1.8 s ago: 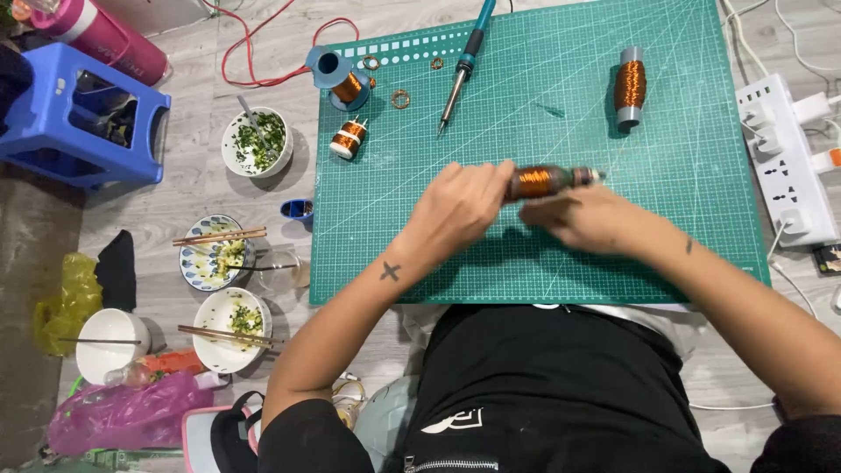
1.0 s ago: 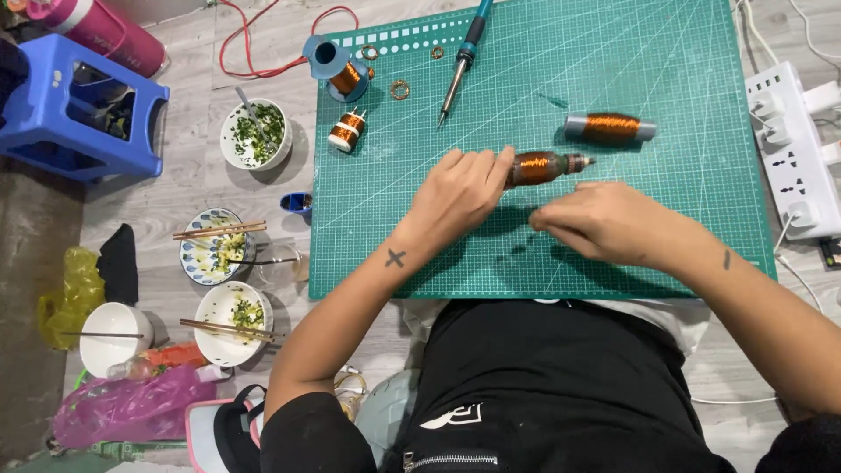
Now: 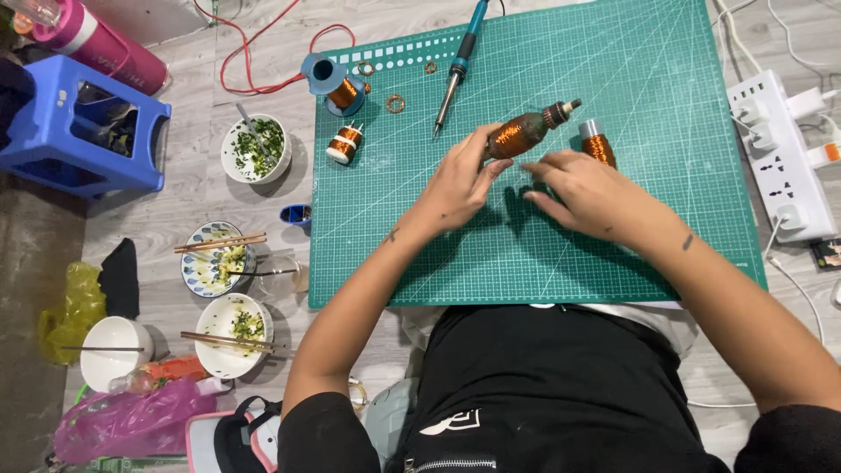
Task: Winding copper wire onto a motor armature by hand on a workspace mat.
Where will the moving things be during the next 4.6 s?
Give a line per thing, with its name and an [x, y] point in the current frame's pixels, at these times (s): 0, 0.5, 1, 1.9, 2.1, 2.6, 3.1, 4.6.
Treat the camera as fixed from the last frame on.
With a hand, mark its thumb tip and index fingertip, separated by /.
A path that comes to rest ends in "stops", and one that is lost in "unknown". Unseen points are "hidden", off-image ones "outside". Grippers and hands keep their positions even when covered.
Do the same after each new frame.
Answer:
motor armature with copper windings: [518, 135] [514, 122] [506, 131] [511, 128] [514, 134] [515, 129] [514, 135] [400, 77]
gray tube spool of copper wire: [598, 148] [598, 148] [598, 148] [598, 148] [598, 148] [598, 148] [598, 148] [648, 83]
left hand: [506, 158]/[511, 128] [508, 138]/[515, 122] [503, 148]/[507, 130] [508, 150]/[511, 130] [509, 151]/[511, 134] [507, 152]/[513, 131] [507, 154]/[510, 132] [410, 95]/[416, 82]

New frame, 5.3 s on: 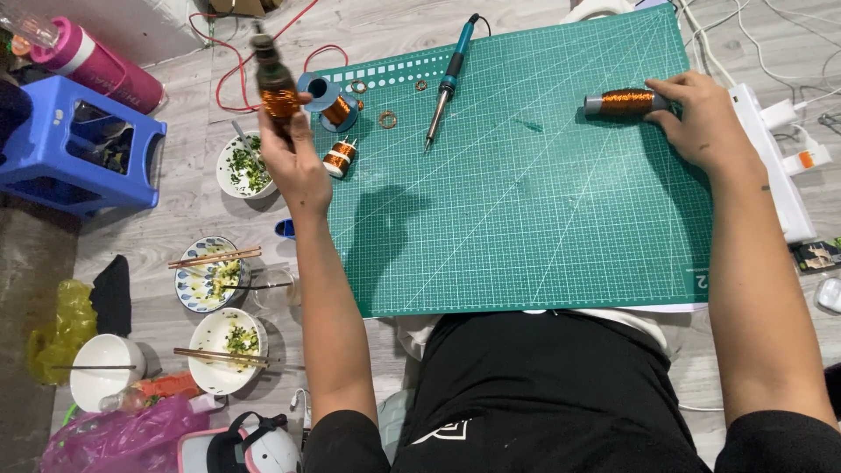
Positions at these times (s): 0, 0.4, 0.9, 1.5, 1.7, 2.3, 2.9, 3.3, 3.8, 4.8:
motor armature with copper windings: [277, 92] [395, 119] [469, 152] [521, 228] [510, 207] [513, 210] [516, 215] [527, 211] [530, 227] [511, 193]
gray tube spool of copper wire: [627, 101] [627, 108] [627, 108] [627, 108] [627, 108] [616, 113] [605, 113] [605, 113] [605, 113] [603, 129]
left hand: [297, 109]/[298, 88] [395, 148]/[388, 103] [457, 173]/[449, 146] [497, 235]/[499, 206] [484, 220]/[482, 200] [487, 217]/[484, 201] [500, 220]/[495, 199] [498, 222]/[496, 203] [506, 233]/[507, 214] [491, 208]/[484, 191]
right hand: [655, 118]/[649, 82] [565, 121]/[568, 54] [488, 196]/[495, 203] [514, 177]/[513, 185] [519, 221]/[502, 215] [513, 208]/[509, 209] [530, 201]/[517, 196] [521, 213]/[517, 217] [531, 189]/[522, 195] [528, 233]/[514, 232]

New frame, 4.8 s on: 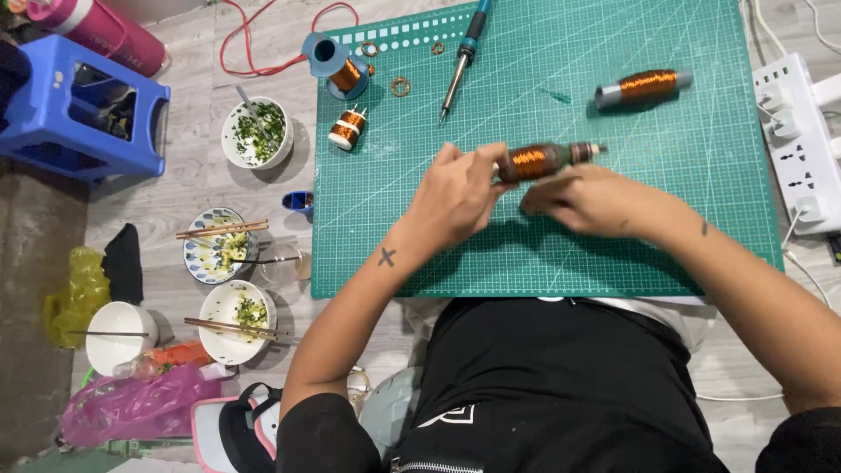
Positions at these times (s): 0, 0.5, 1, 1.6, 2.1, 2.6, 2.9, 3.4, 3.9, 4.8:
motor armature with copper windings: [534, 162] [535, 180] [547, 187] [516, 146] [524, 172] [530, 174] [534, 178] [533, 177] [500, 143] [533, 179]
gray tube spool of copper wire: [644, 87] [610, 92] [571, 82] stops
left hand: [510, 179]/[503, 161] [518, 182]/[519, 162] [520, 192]/[523, 172] [503, 166]/[499, 130] [505, 183]/[512, 153] [509, 187]/[512, 158] [513, 187]/[516, 159] [510, 190]/[514, 156] [491, 162]/[483, 132] [517, 197]/[523, 153]
right hand: [550, 205]/[534, 204] [546, 163]/[545, 167] [545, 146]/[529, 154] [533, 187]/[523, 184] [533, 146]/[530, 152] [538, 143]/[526, 144] [541, 143]/[531, 137] [536, 140]/[526, 143] [518, 168]/[514, 170] [539, 148]/[530, 149]

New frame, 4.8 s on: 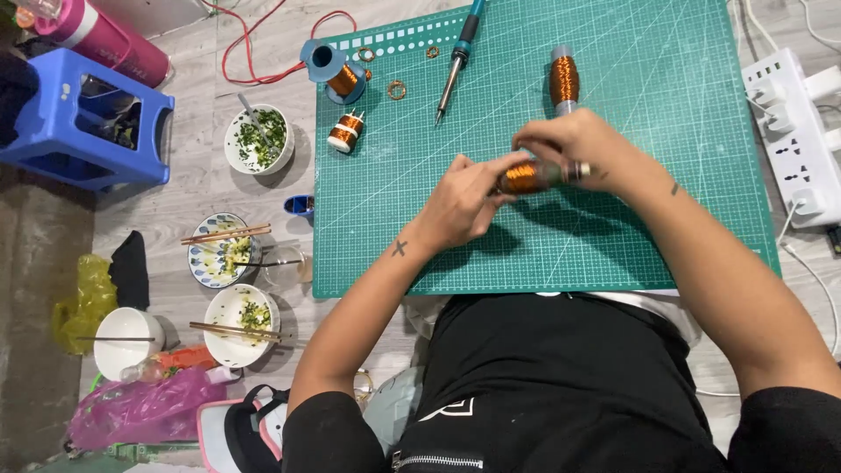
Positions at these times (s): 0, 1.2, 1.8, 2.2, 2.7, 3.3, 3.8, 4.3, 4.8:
motor armature with copper windings: [528, 176] [513, 169] [494, 145] [494, 133] [511, 167] [515, 173] [505, 132] [525, 148] [515, 93]
gray tube spool of copper wire: [564, 81] [570, 82] [564, 79] [553, 75] [517, 83] [470, 138] [494, 181] [502, 195] [496, 223]
left hand: [513, 194]/[518, 151] [497, 181]/[506, 142] [484, 160]/[484, 125] [489, 155]/[490, 114] [500, 180]/[508, 137] [501, 185]/[510, 146] [496, 150]/[497, 116] [507, 164]/[519, 124] [525, 119]/[525, 74]
right hand: [534, 145]/[525, 147] [527, 134]/[518, 135] [523, 150]/[514, 154] [528, 157]/[525, 168] [534, 134]/[529, 142] [537, 130]/[528, 135] [552, 153]/[544, 159] [550, 109]/[542, 110] [557, 107]/[533, 91]

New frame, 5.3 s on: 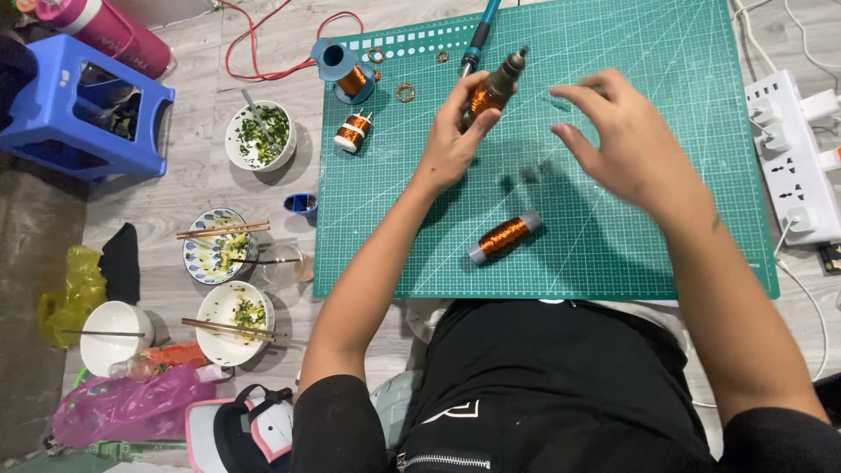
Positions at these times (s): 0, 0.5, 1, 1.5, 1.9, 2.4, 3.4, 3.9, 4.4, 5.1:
motor armature with copper windings: [489, 96] [454, 82] [402, 70] [448, 86] [496, 109] [499, 121] [512, 145] [491, 110] [527, 151] [518, 148]
gray tube spool of copper wire: [503, 238] [529, 211] [616, 104] [615, 79] stops
left hand: [500, 110]/[497, 75] [466, 90]/[459, 63] [412, 75]/[406, 53] [464, 98]/[452, 62] [512, 130]/[500, 90] [496, 142]/[493, 100] [501, 154]/[509, 127] [492, 131]/[493, 89] [517, 166]/[528, 127] [508, 165]/[519, 129]
right hand: [554, 134]/[548, 106] [519, 253]/[533, 235] [654, 110]/[645, 113] [653, 68]/[652, 74] [523, 133]/[512, 129] [540, 154]/[558, 171] [544, 131]/[529, 130] [542, 155]/[528, 160] [554, 132]/[541, 128] [546, 135]/[543, 141]

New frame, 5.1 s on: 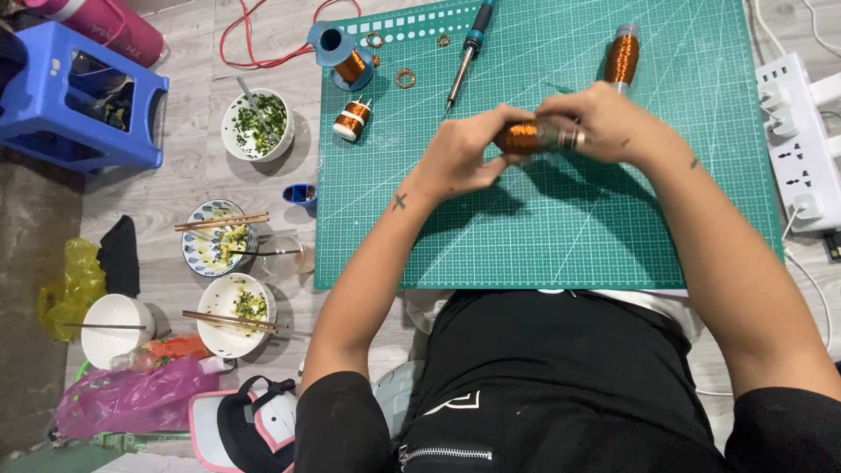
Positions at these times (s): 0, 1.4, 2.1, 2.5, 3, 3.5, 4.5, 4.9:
motor armature with copper windings: [524, 137] [525, 148] [516, 112] [528, 136] [513, 107] [496, 110] [505, 130] [490, 119]
gray tube spool of copper wire: [622, 60] [542, 107] [552, 99] [575, 147] hidden hidden [629, 139] hidden
left hand: [514, 154]/[527, 116] [508, 161]/[529, 127] [502, 131]/[519, 83] [517, 142]/[535, 110] [530, 129]/[528, 85] [520, 118]/[516, 102] [533, 145]/[527, 133] [518, 131]/[511, 124]
right hand: [553, 124]/[549, 130] [565, 117]/[551, 112] [553, 126]/[539, 119] [560, 108]/[546, 106] [555, 105]/[553, 112] [543, 109]/[543, 103] [536, 133]/[535, 127] [549, 126]/[548, 122]

